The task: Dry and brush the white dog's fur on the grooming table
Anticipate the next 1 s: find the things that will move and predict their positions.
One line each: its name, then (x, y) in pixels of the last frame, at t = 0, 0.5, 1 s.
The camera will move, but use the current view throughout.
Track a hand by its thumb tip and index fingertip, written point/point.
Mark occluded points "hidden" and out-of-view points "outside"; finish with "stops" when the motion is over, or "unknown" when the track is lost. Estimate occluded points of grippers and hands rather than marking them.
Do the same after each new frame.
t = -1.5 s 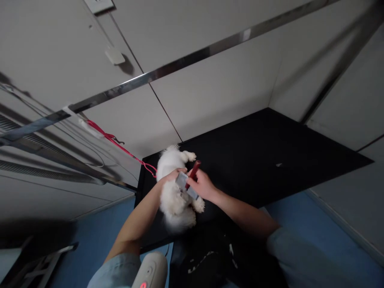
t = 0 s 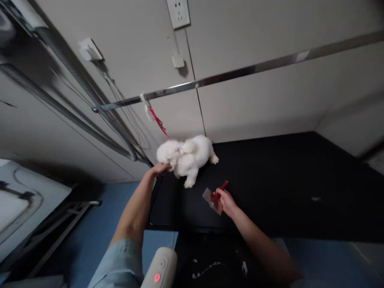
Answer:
red-handled slicker brush: (215, 198) (213, 195) (203, 200)
small white dog: (189, 157) (193, 153) (194, 164)
left hand: (174, 167)/(171, 168) (183, 167)/(183, 167) (190, 196)/(188, 196)
right hand: (216, 189)/(218, 191) (213, 187)/(215, 188) (191, 185)/(195, 191)

